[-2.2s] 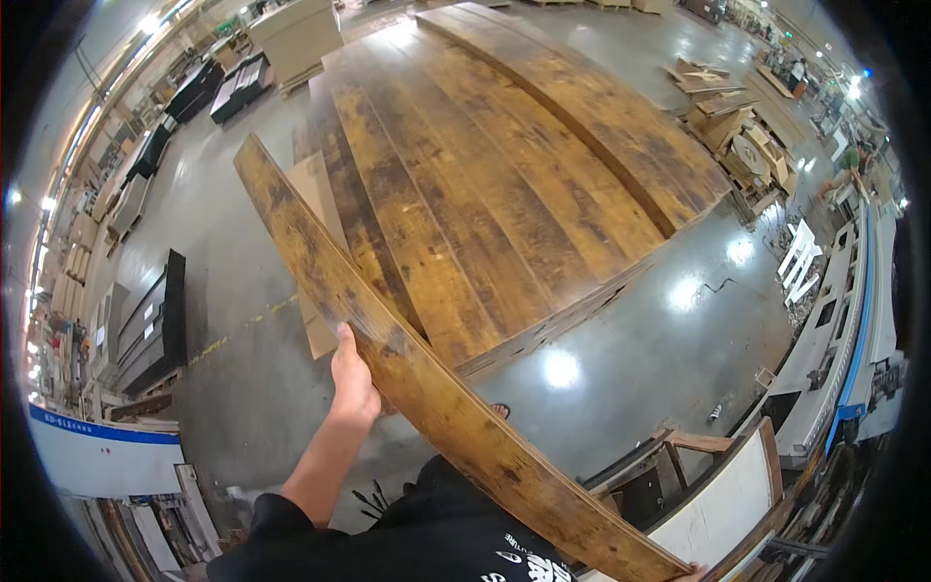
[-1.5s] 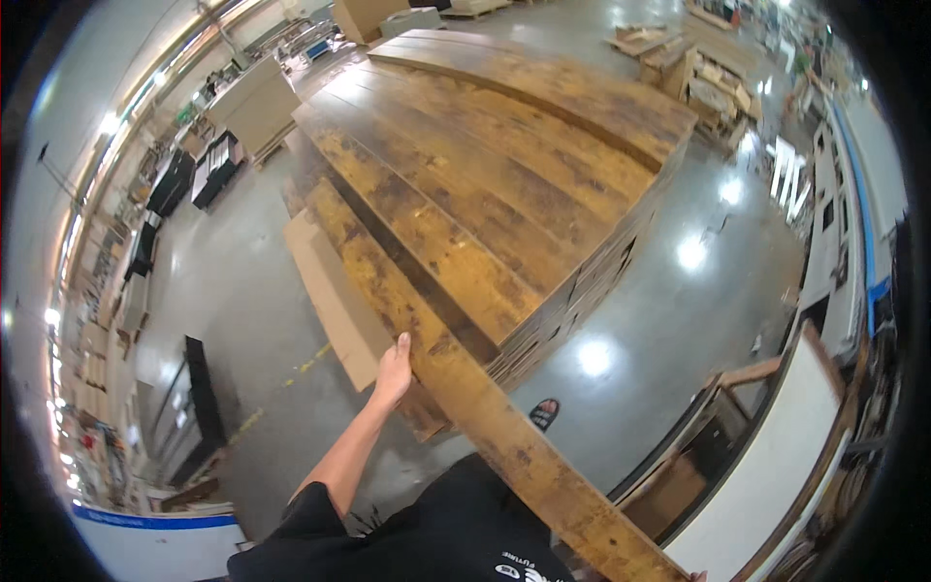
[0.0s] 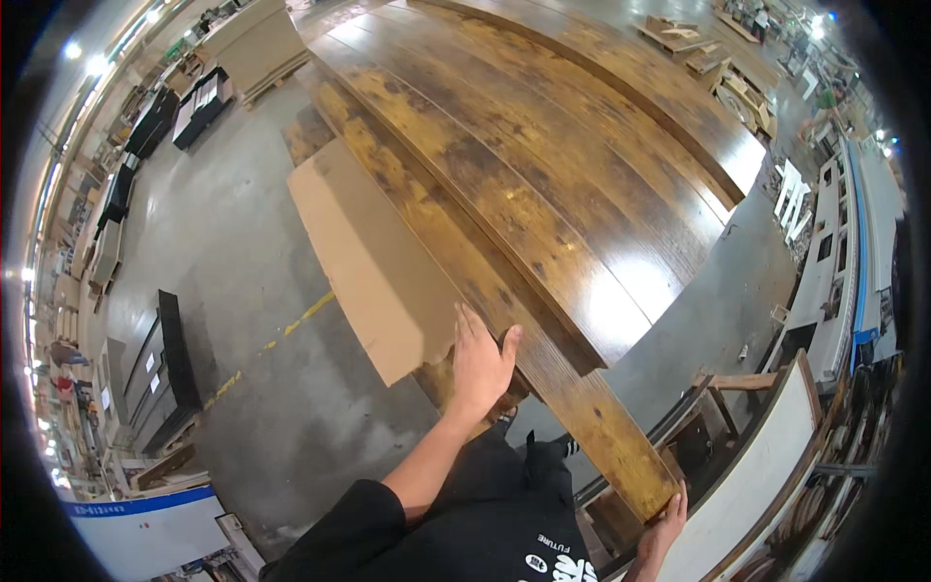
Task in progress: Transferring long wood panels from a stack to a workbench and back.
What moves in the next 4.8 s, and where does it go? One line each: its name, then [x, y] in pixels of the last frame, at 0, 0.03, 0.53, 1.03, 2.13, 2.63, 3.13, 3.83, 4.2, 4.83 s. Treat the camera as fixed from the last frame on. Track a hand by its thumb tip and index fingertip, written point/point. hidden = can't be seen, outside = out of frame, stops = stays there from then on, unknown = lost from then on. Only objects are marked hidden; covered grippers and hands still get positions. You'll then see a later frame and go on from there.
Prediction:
long rustic brown wood panel: [487, 298] [489, 300] [493, 291] [492, 277] [422, 230] [419, 218] [393, 190] [420, 213] [420, 213] hidden
left hand: [517, 327]/[461, 306] [518, 330]/[462, 308] [516, 334]/[461, 307] [517, 328]/[463, 304] [505, 322]/[463, 308] [435, 272]/[430, 265] [475, 323]/[478, 310] [586, 411]/[591, 422] [657, 434]/[656, 446] [728, 455]/[718, 463]
right hand: [678, 493]/[682, 479] [676, 492]/[680, 478] [613, 426]/[621, 413] [571, 384]/[595, 374] [582, 387]/[596, 373] [635, 468]/[628, 459] [570, 466]/[564, 467] [597, 479]/[589, 479] [655, 485]/[650, 479] [688, 514]/[689, 529]

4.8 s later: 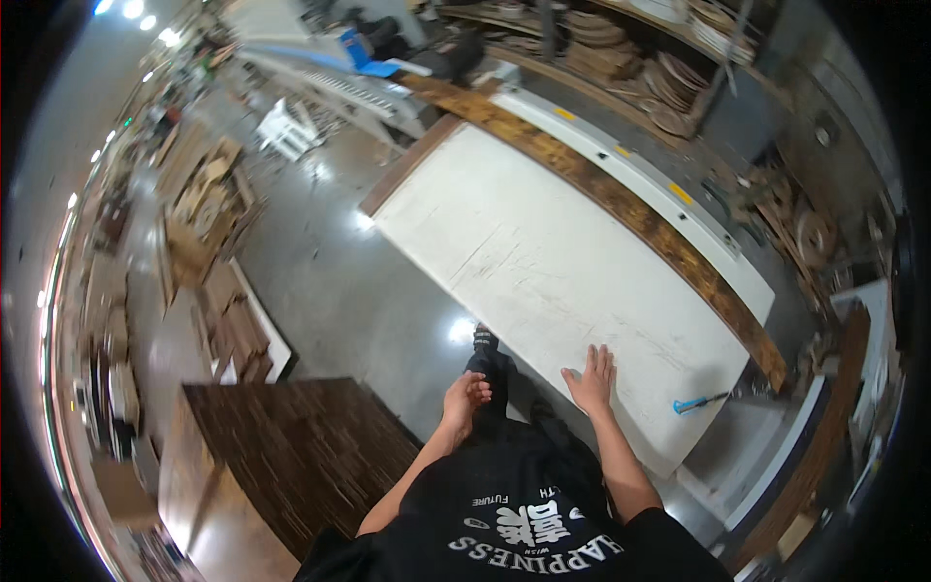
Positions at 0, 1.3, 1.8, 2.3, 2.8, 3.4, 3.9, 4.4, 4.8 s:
long rustic brown wood panel: [618, 199] [703, 299] [659, 331] [617, 373] [576, 349] [544, 324] [566, 348] [572, 351] [586, 362]
long rustic brown wood panel: hidden [552, 155] [552, 155] [552, 155] [552, 155] [552, 155] [557, 164] [580, 234] [586, 303]
left hand: [467, 372]/[482, 378] [652, 259]/[647, 234] [534, 294]/[518, 278] [467, 286]/[465, 279] [460, 266]/[459, 257] [472, 214]/[474, 205] [517, 130]/[529, 125] [559, 190]/[549, 186] [583, 276]/[570, 262]
right hand: [565, 372]/[593, 349] [546, 424]/[548, 423] [664, 360]/[649, 352] [620, 385]/[602, 343] [580, 358]/[562, 357] [564, 358]/[575, 357] [560, 357]/[573, 355] [557, 346]/[576, 339] [564, 342]/[598, 320]

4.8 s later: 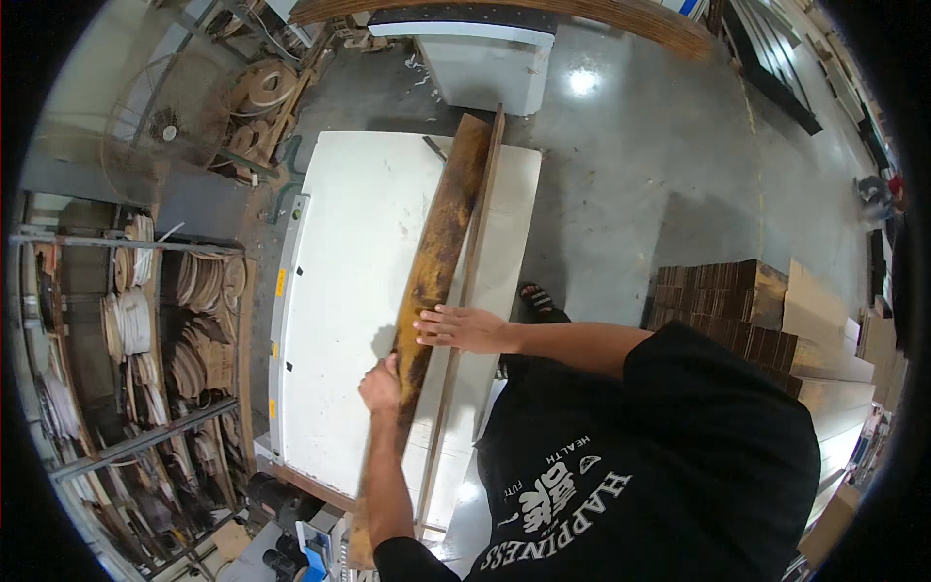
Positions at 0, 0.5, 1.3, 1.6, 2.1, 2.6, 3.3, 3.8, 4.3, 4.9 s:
long rustic brown wood panel: [461, 327] [459, 338] [463, 297] [469, 279] [469, 274] [470, 276] [474, 324] [461, 353] [457, 358] [477, 378]
long rustic brown wood panel: [415, 335] [451, 342] [458, 297] [464, 284] [462, 281] [464, 281] [471, 327] [455, 349] [449, 350] [467, 364]
left hand: [392, 357]/[387, 369] [458, 380]/[444, 382] [462, 377]/[448, 378] [468, 345]/[458, 350] [471, 331]/[457, 333] [470, 331]/[458, 335] [476, 382]/[472, 392] [464, 389]/[467, 367] [460, 402]/[442, 369] [477, 436]/[447, 400]
right hand: [456, 348]/[418, 337] [459, 344]/[426, 337] [492, 136]/[511, 100] [493, 138]/[496, 115] [491, 138]/[494, 116] [493, 137]/[495, 119] [503, 124]/[493, 130] [486, 108]/[491, 119] [491, 93]/[492, 100] [508, 73]/[508, 79]

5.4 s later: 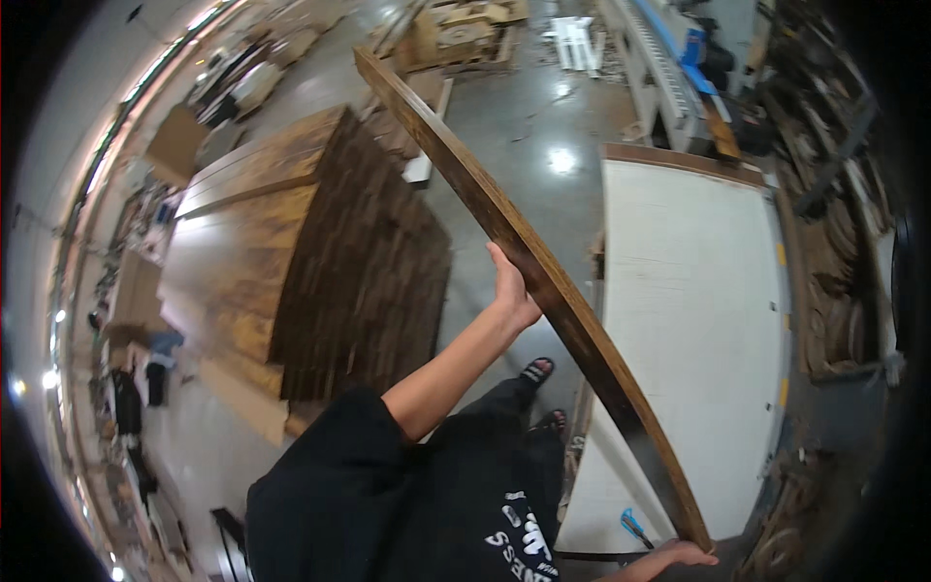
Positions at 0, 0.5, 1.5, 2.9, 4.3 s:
long rustic brown wood panel: [545, 288] [381, 404] [323, 354] [282, 350] [288, 323]
long rustic brown wood panel: [557, 281] [359, 399] hidden hidden hidden
left hand: [489, 245]/[544, 250] [326, 427]/[368, 411] [243, 368]/[254, 384] [255, 373]/[247, 376] [233, 371]/[244, 365]
right hand: [714, 554]/[714, 549] [738, 412]/[727, 418] [515, 429]/[535, 418] [293, 380]/[321, 362] [294, 375]/[316, 352]

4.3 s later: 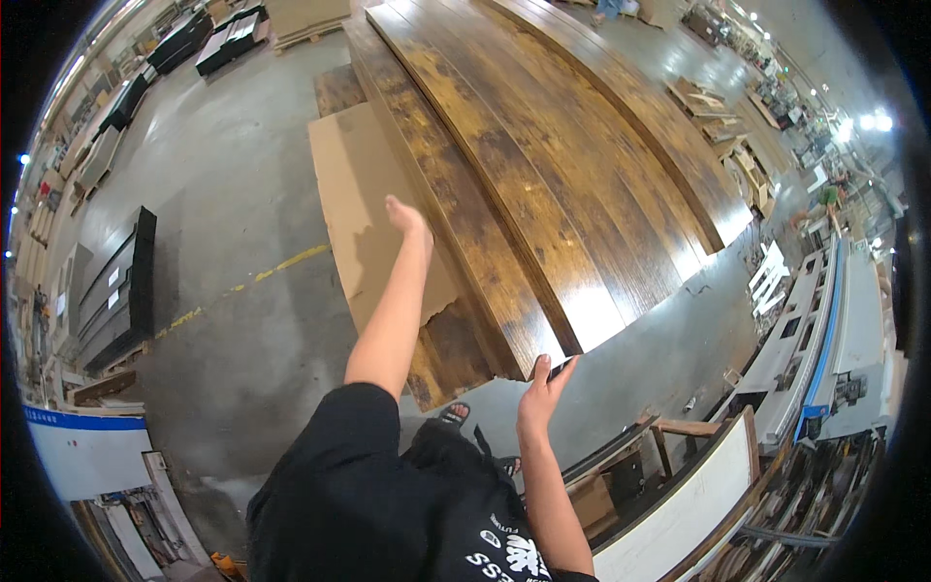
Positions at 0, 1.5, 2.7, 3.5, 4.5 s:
long rustic brown wood panel: [451, 196] [481, 156] stops
left hand: [395, 196]/[403, 199] [178, 329]/[199, 318] [274, 90]/[285, 90] [346, 51]/[349, 57] [332, 30]/[340, 36]
right hand: [548, 358]/[575, 353] [588, 395]/[581, 395] [374, 163]/[372, 165] [328, 165]/[365, 175] [329, 152]/[362, 169]

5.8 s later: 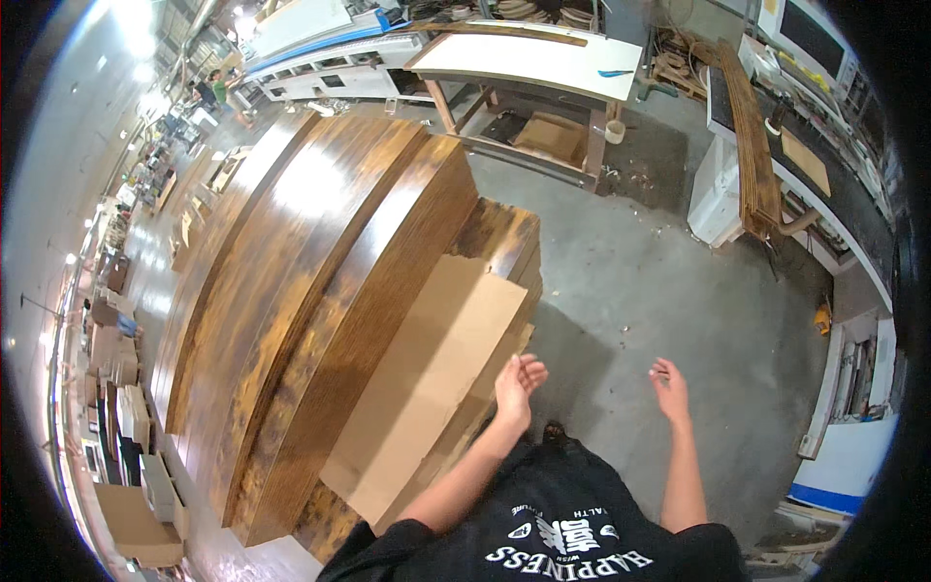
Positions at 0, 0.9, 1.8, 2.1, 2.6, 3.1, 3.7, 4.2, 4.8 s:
long rustic brown wood panel: [502, 31] [502, 31] [502, 31] [502, 31] [502, 31] [544, 43] [521, 50] [497, 51] [489, 62]
left hand: [512, 357]/[531, 359] [462, 150]/[452, 135] [457, 175]/[451, 159] [455, 181]/[452, 167] [465, 164]/[452, 156] [443, 85]/[441, 87] [461, 47]/[459, 45] [456, 53]/[454, 53] [442, 57]/[447, 56]
right hand: [649, 374]/[656, 361] [658, 248]/[659, 248] [588, 122]/[587, 126] [561, 125]/[558, 127] [555, 66]/[558, 60] [563, 46]/[574, 37] [527, 45]/[540, 46] [481, 51]/[489, 50] [497, 64]/[500, 61]

